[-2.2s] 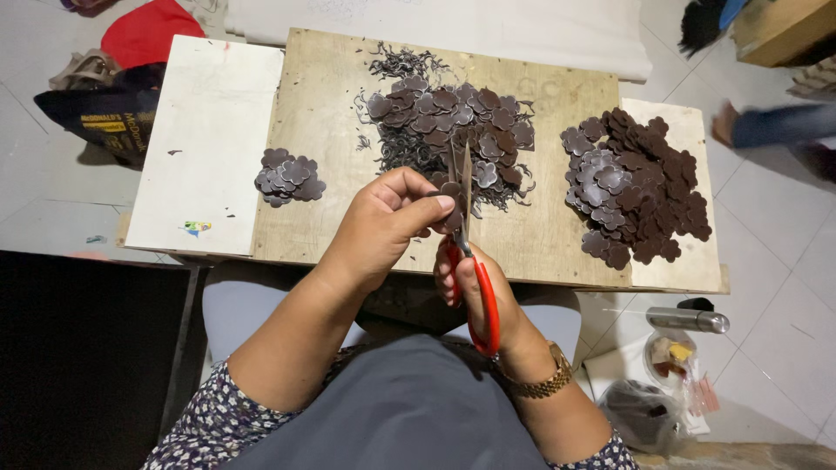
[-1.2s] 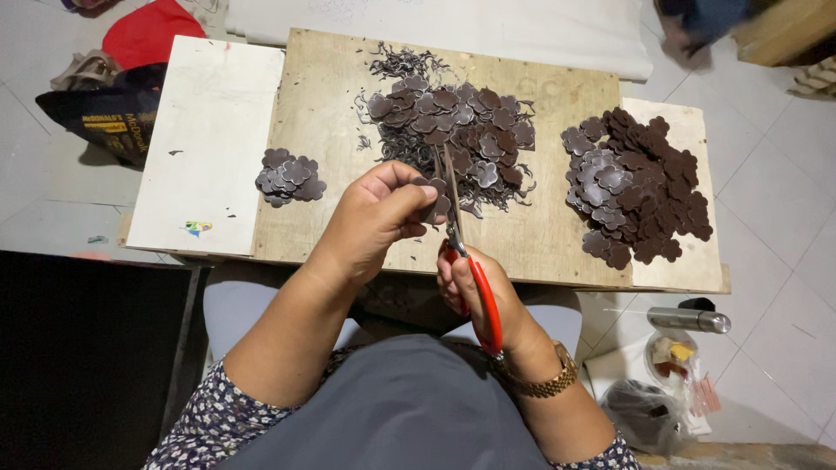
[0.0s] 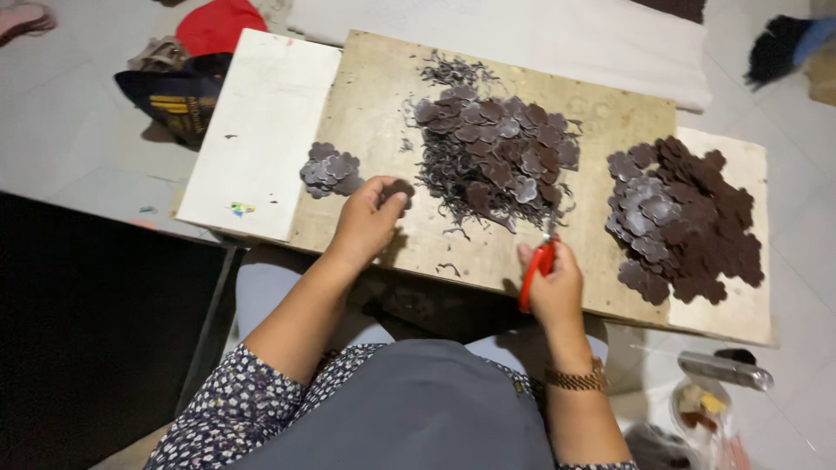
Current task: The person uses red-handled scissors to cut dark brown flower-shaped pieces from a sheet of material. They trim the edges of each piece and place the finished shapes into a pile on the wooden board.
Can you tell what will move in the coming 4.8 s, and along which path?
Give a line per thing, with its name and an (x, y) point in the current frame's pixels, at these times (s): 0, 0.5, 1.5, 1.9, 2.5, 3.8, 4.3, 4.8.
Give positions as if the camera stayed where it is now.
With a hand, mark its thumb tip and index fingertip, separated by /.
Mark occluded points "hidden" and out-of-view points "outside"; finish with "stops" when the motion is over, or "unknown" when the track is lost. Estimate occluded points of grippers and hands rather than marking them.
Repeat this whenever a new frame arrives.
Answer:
red-handled scissors: (547, 242) (579, 247) (550, 224) (548, 224) (550, 223) (486, 243) (471, 246) (479, 248)
left hand: (407, 190)/(409, 182) (392, 205)/(340, 152) (496, 173)/(488, 143) (472, 209)/(472, 204) (476, 216)/(477, 196) (445, 154)/(434, 145) (451, 167)/(437, 159) (467, 173)/(456, 171)
right hand: (522, 249)/(531, 250) (550, 247)/(560, 255) (528, 234)/(552, 243) (530, 232)/(553, 236) (529, 234)/(552, 238) (470, 259)/(452, 233) (467, 266)/(439, 241) (471, 258)/(443, 238)

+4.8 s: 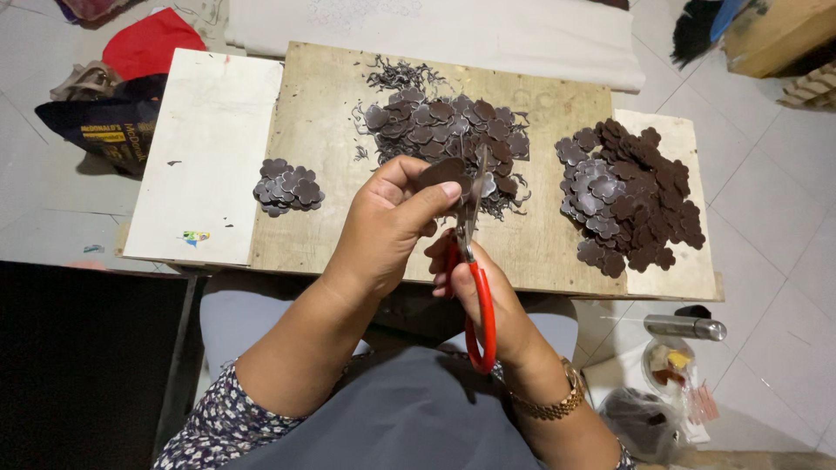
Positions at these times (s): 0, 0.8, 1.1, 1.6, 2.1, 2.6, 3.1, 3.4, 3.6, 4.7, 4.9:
dark brown flower-shaped piece: (445, 180) (439, 183) (440, 181) (441, 183) (431, 188) (432, 198) (432, 199) (432, 199) (438, 203) (448, 221) (447, 218)
left hand: (450, 186)/(439, 185) (443, 189)/(430, 181) (443, 188)/(431, 182) (445, 192)/(430, 183) (433, 196)/(414, 172) (435, 209)/(418, 188) (434, 207)/(416, 189) (436, 207)/(416, 191) (442, 212)/(422, 194) (453, 217)/(446, 221) (450, 215)/(445, 221)
right hand: (463, 265)/(431, 248) (470, 274)/(436, 268) (473, 267)/(442, 277) (478, 272)/(452, 288) (473, 281)/(453, 297) (477, 283)/(448, 300) (476, 281)/(452, 297) (470, 281)/(449, 292) (473, 282)/(445, 289) (486, 282)/(440, 280) (485, 284)/(438, 274)

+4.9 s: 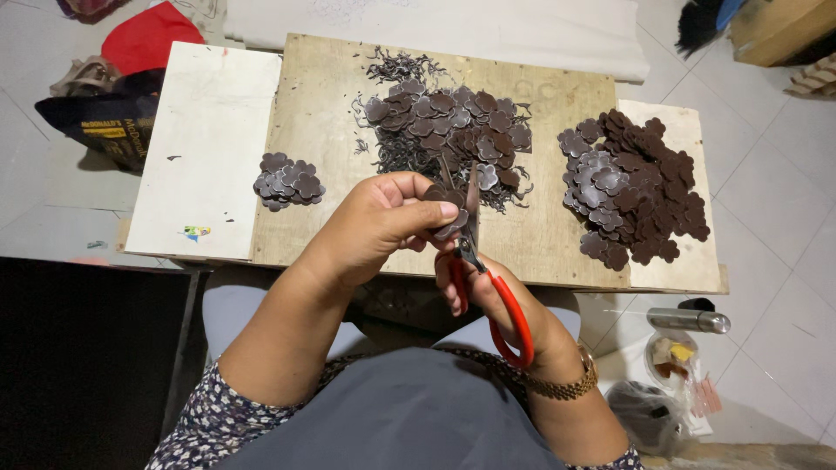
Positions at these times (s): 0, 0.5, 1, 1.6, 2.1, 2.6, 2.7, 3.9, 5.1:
dark brown flower-shaped piece: (445, 210) (445, 216) (448, 214) (454, 204) (441, 198) (435, 194) (434, 191) (425, 187) (433, 183)
left hand: (448, 207)/(444, 213) (449, 214)/(443, 219) (449, 211)/(446, 215) (454, 198)/(449, 202) (442, 195)/(440, 199) (436, 192)/(434, 196) (434, 189)/(434, 192) (436, 190)/(435, 192) (439, 190)/(435, 180)
right hand: (484, 276)/(437, 267) (481, 281)/(438, 271) (485, 275)/(444, 276) (479, 260)/(451, 276) (474, 267)/(459, 286) (468, 266)/(458, 286) (466, 265)/(459, 287) (461, 263)/(454, 288) (462, 260)/(451, 281)

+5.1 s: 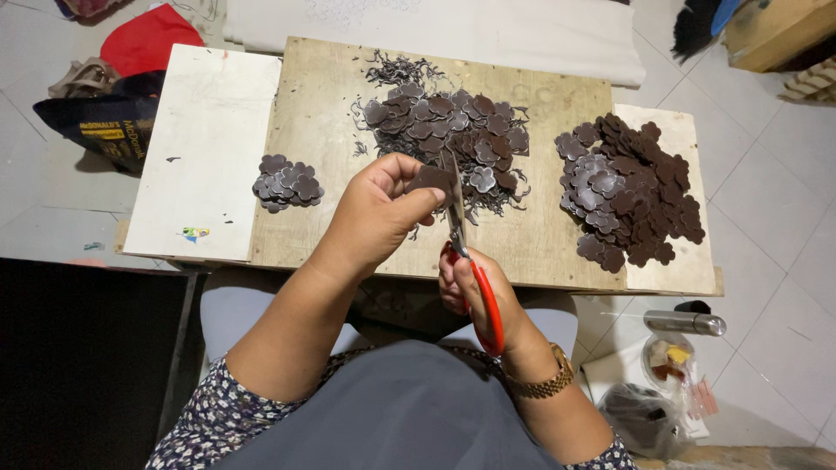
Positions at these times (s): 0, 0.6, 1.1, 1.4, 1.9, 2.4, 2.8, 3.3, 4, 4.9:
dark brown flower-shaped piece: (432, 185) (426, 182) (431, 188) (431, 189) (440, 200) (451, 203) (454, 202) (445, 197) (441, 193) (431, 196)
left hand: (438, 192)/(434, 182) (433, 189)/(423, 166) (438, 200)/(425, 171) (436, 200)/(424, 174) (444, 204)/(437, 198) (450, 205)/(439, 205) (453, 204)/(440, 206) (444, 195)/(429, 199) (439, 191)/(433, 189) (432, 194)/(427, 191)

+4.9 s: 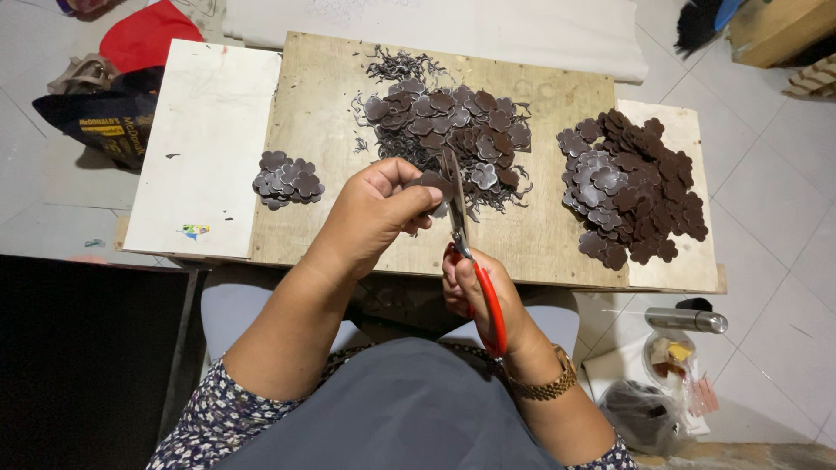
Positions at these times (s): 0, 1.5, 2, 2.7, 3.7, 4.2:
left hand: (432, 192)/(427, 189) (435, 190)/(432, 175) (438, 197)/(431, 181) (431, 201)/(424, 177) (430, 192)/(419, 171) (415, 178)/(419, 176)
right hand: (465, 262)/(455, 285) (460, 258)/(452, 283) (461, 259)/(453, 283) (455, 267)/(438, 284) (455, 261)/(447, 284) (460, 258)/(447, 281)

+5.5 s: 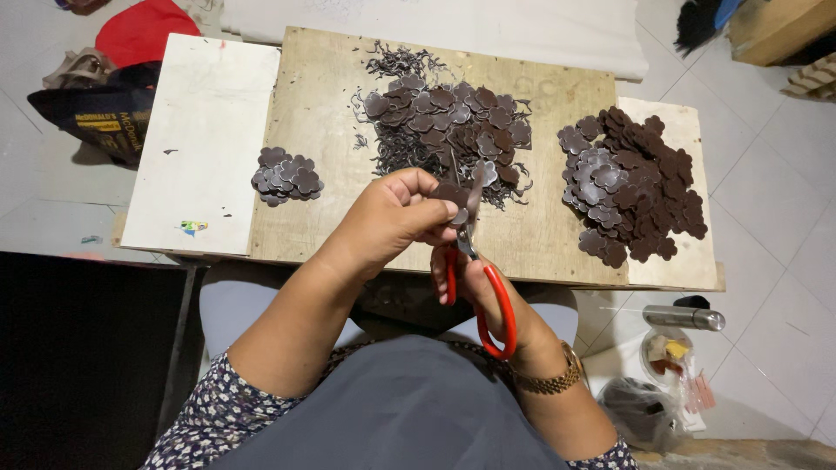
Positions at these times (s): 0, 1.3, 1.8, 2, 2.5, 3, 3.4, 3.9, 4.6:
dark brown flower-shaped piece: (449, 202) (456, 204) (452, 201) (454, 201) (447, 197) (433, 189) (432, 192) (430, 191) (425, 190)
left hand: (448, 203)/(445, 200) (455, 204)/(443, 210) (454, 196)/(449, 199) (455, 194)/(451, 197) (448, 193)/(443, 194) (435, 187)/(436, 186) stops
right hand: (477, 261)/(438, 280) (475, 254)/(441, 257) (472, 259)/(439, 266) (470, 251)/(444, 266) (469, 252)/(452, 276) (467, 252)/(451, 274) (461, 257)/(444, 277) stops

